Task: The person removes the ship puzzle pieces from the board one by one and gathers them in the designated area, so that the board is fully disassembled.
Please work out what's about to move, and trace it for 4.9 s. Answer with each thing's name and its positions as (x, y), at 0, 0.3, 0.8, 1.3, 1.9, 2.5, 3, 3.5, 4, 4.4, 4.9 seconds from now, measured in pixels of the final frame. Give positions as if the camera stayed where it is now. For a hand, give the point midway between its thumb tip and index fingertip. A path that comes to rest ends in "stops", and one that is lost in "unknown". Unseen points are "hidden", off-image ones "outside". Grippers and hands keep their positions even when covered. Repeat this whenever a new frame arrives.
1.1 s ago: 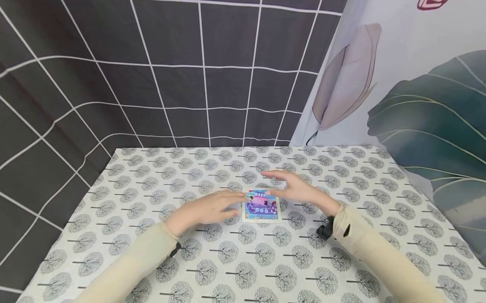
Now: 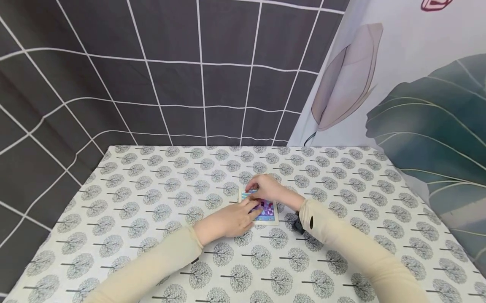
turquoise and white puzzle piece: (245, 196) (246, 195) (246, 195) (246, 196) (245, 197) (246, 195) (245, 195) (245, 195) (251, 196) (258, 194) (270, 195)
right hand: (250, 195) (249, 196) (250, 196) (250, 197) (249, 197) (250, 196) (249, 197) (248, 195) (254, 195) (264, 193) (275, 194)

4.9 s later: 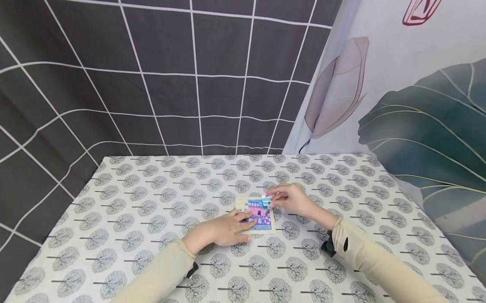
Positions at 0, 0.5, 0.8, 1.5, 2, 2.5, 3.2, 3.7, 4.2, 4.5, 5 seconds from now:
turquoise and white puzzle piece: (267, 202) (276, 202) (280, 201) (280, 201) (279, 200) (279, 201) (280, 202) (279, 203) hidden hidden hidden
right hand: (272, 201) (283, 202) (285, 201) (286, 202) (284, 203) (284, 203) (285, 203) (283, 197) (268, 199) (258, 200) (253, 206)

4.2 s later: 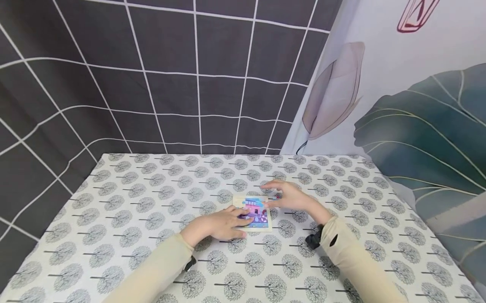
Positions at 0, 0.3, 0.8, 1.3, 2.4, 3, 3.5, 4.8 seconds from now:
blue and pink puzzle piece: (251, 202) (251, 202) (252, 202) (251, 199) (251, 201) (250, 202) (250, 202) (263, 202)
right hand: (265, 197) (256, 199) (251, 204) (249, 205) (252, 203) (253, 204) (254, 203) (268, 203)

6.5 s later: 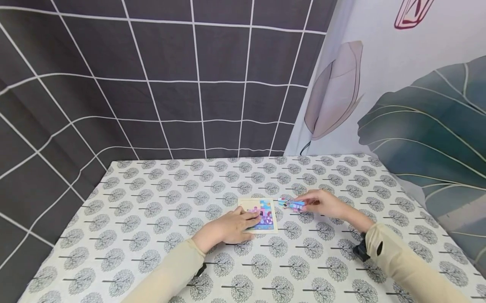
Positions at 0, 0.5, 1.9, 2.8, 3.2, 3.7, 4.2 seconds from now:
right hand: (303, 206) (305, 204) (304, 200) (305, 197) (298, 197) (284, 195) (272, 200)

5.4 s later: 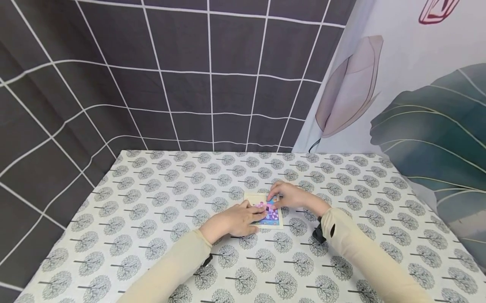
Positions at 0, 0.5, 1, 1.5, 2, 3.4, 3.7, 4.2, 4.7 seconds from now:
sky blue puzzle piece: (273, 199) (272, 199) (271, 199) (272, 198) (278, 196) (304, 200) (306, 200) (313, 198) (320, 198)
right hand: (273, 206) (273, 203) (273, 202) (276, 202) (281, 197) (307, 201) (309, 202) (316, 199) (323, 197)

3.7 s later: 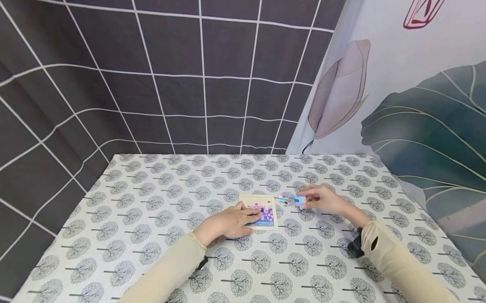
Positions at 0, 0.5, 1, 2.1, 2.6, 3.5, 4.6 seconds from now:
sky blue puzzle piece: (300, 200) (307, 199) (313, 198) stops
right hand: (303, 202) (310, 200) (317, 197) (318, 202) (318, 202) (319, 196) (282, 196)

